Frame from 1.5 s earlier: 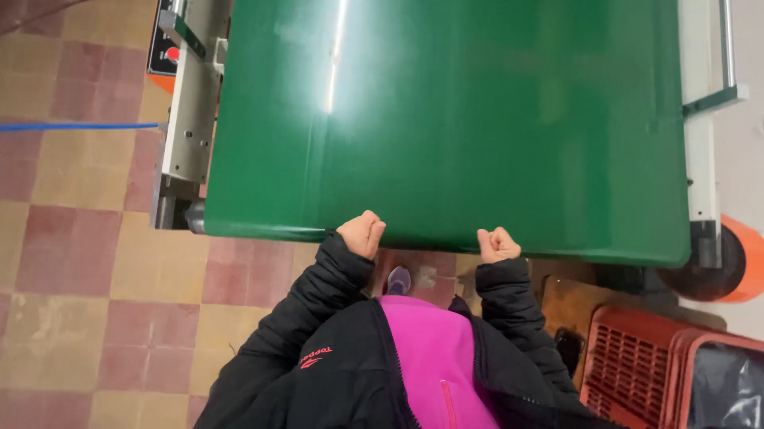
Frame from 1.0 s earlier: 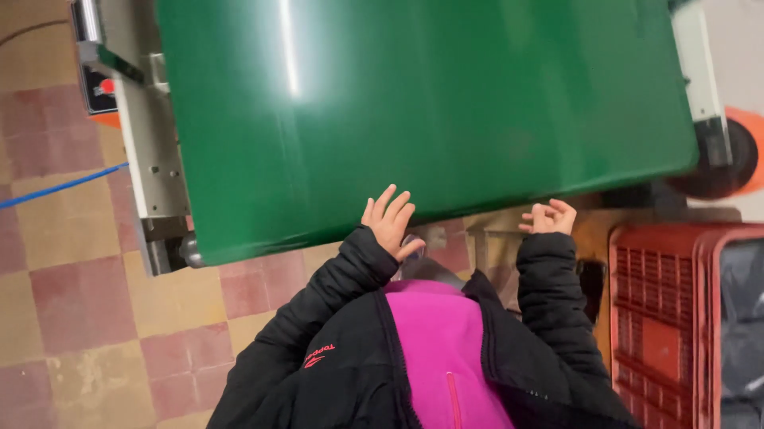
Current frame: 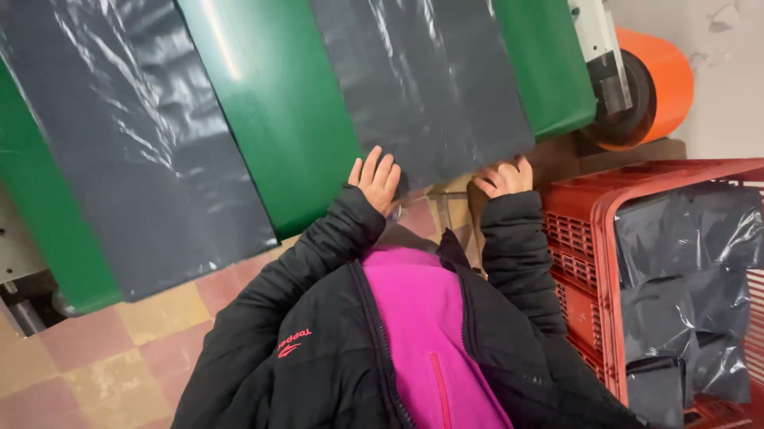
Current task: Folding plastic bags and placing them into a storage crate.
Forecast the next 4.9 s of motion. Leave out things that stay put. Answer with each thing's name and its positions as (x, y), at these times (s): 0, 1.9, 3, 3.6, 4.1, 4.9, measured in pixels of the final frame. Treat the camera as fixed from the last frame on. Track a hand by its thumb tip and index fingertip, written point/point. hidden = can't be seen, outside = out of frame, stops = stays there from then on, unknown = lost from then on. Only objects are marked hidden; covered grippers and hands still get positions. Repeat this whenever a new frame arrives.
dark gray plastic bag: (424, 83) (366, 38) (387, 90) (416, 103) (408, 106) (407, 109)
dark gray plastic bag: (137, 137) (137, 137) (137, 137) (137, 137) (137, 137) (178, 176)
left hand: (396, 194)/(397, 165) (300, 28)/(333, 33) (360, 148)/(334, 93) (367, 99)/(371, 113) (357, 158)/(328, 128) (133, 309)/(130, 299)

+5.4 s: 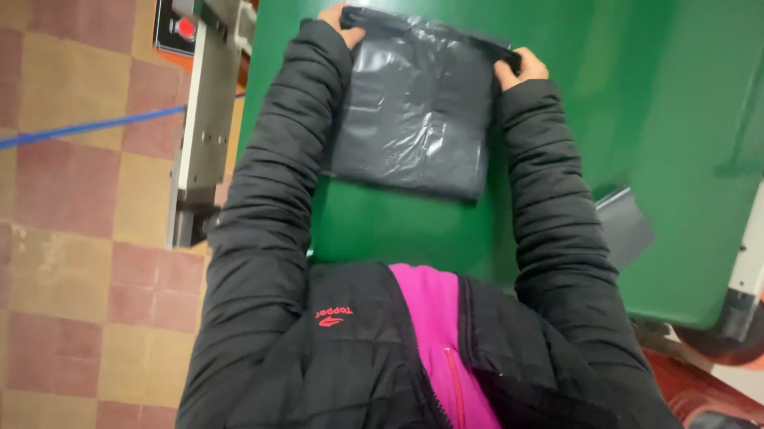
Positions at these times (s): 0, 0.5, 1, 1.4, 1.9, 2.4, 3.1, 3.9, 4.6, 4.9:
dark gray plastic bag: (621, 229) (621, 229) (621, 229) (621, 229) (621, 229) (621, 229) (607, 226) (740, 366) outside hidden
dark gray plastic bag: (415, 107) (413, 110) (406, 142) (411, 144) (424, 159) (437, 170) (593, 203) (686, 320) outside hidden
left hand: (365, 33)/(362, 14) (393, 70)/(386, 60) (322, 105)/(336, 91) (353, 190)/(358, 184) (398, 149)/(379, 158) (437, 170)/(432, 160) (610, 201)/(602, 182) (746, 353)/outside (689, 376)/(719, 375) (623, 365)/(644, 359)
right hand: (498, 61)/(506, 57) (475, 66)/(483, 50) (462, 181)/(456, 179) (391, 204)/(383, 174) (448, 188)/(446, 179) (456, 197)/(468, 191) (641, 240)/(680, 241) (748, 377)/outside outside outside

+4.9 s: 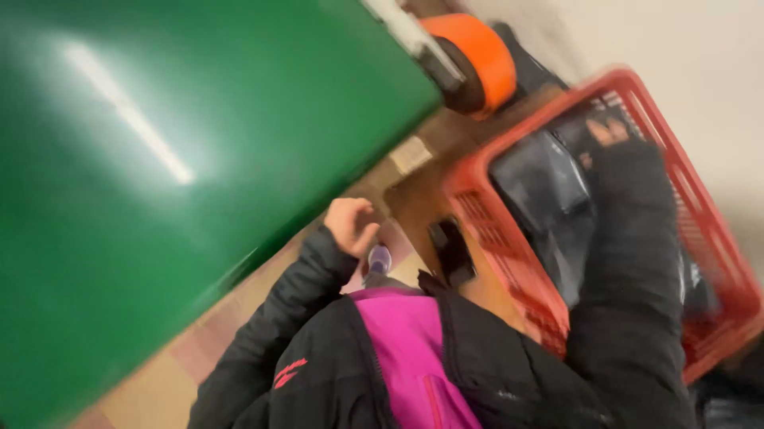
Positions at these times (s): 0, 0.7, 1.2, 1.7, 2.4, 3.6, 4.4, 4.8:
dark gray plastic bag: hidden (133, 43) (244, 121) (210, 122) (221, 93) (238, 117) (288, 118) (282, 112)
left hand: (371, 222)/(366, 204) (257, 256)/(238, 260) (280, 212)/(275, 193) (205, 179)/(213, 158) (139, 94)/(128, 95) (243, 198)/(238, 190) (251, 126)/(238, 123) (184, 278)/(133, 259)
right hand: (585, 159)/(593, 122) (355, 146)/(350, 143) (400, 167)/(394, 167) (371, 118)/(364, 110) (239, 28)/outside (271, 167)/(258, 155) (327, 128)/(323, 126) (227, 250)/(191, 228)

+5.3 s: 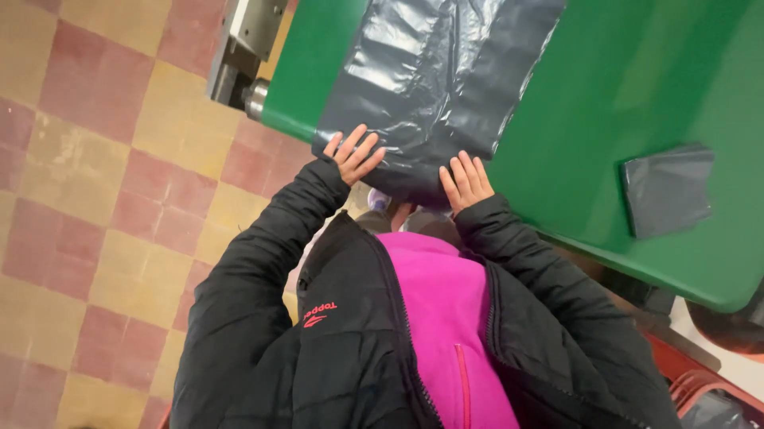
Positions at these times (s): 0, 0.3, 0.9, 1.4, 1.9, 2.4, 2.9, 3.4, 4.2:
dark gray plastic bag: (668, 191) (668, 191) (668, 191) (668, 191) (668, 191) (668, 191) (668, 191) (668, 191) (653, 190)
dark gray plastic bag: (436, 89) (440, 71) (464, 72) (459, 79) (450, 106) (456, 101) (480, 128) (488, 134) (642, 179)
left hand: (362, 161)/(380, 146) (338, 159)/(354, 146) outside outside (368, 32)/(391, 39) (385, 125)/(393, 118) (458, 81)/(447, 104) (501, 102)/(500, 89) (672, 154)/(667, 138)
right hand: (452, 190)/(443, 167) (464, 195)/(458, 180) (577, 22)/(571, 15) (545, 21)/(560, 2) (517, 144)/(514, 135) (461, 143)/(466, 123) (477, 167)/(477, 153) (497, 165)/(496, 171) (695, 201)/(728, 211)

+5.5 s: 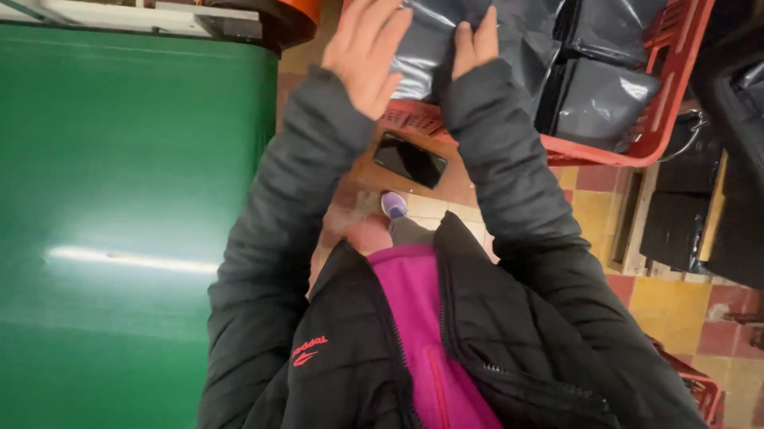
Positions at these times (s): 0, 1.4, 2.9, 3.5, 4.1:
dark gray plastic bag: hidden outside (48, 257) (32, 266) (87, 271)
left hand: (390, 74)/(399, 15) (231, 343)/(217, 353) (39, 303)/(33, 310) (84, 262)/(79, 254) (140, 318)/(110, 326)
right hand: (462, 29)/(488, 5) (258, 168)/(261, 155) (52, 143)/(43, 134) (23, 187)/(1, 182) (161, 192)/(149, 201)

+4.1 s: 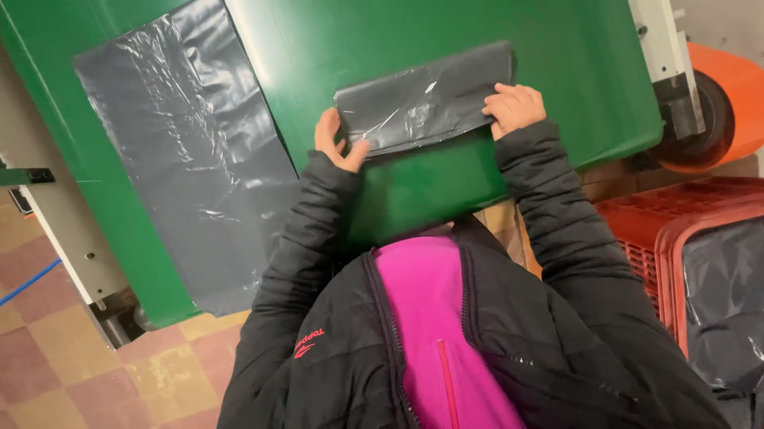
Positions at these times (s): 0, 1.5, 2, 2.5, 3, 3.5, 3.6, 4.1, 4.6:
dark gray plastic bag: (425, 99) (445, 108) stops
dark gray plastic bag: (187, 153) (187, 153) (248, 194) (269, 171) (269, 150) (267, 180) (275, 186) (265, 198) (309, 197)
left hand: (362, 142)/(336, 113) (346, 237)/(312, 203) (220, 304)/(211, 288) (148, 220)/(149, 212) (142, 132)/(125, 128) (153, 191)/(198, 170) (161, 203)/(194, 180) (212, 273)/(199, 263) (273, 225)/(282, 229)
right hand: (497, 116)/(489, 111) (392, 202)/(378, 176) (304, 260)/(280, 258) (318, 152)/(318, 138) (241, 97)/(229, 65) (271, 195)/(254, 197) (290, 210)/(274, 210) (309, 212)/(296, 212) (308, 251)/(291, 248)

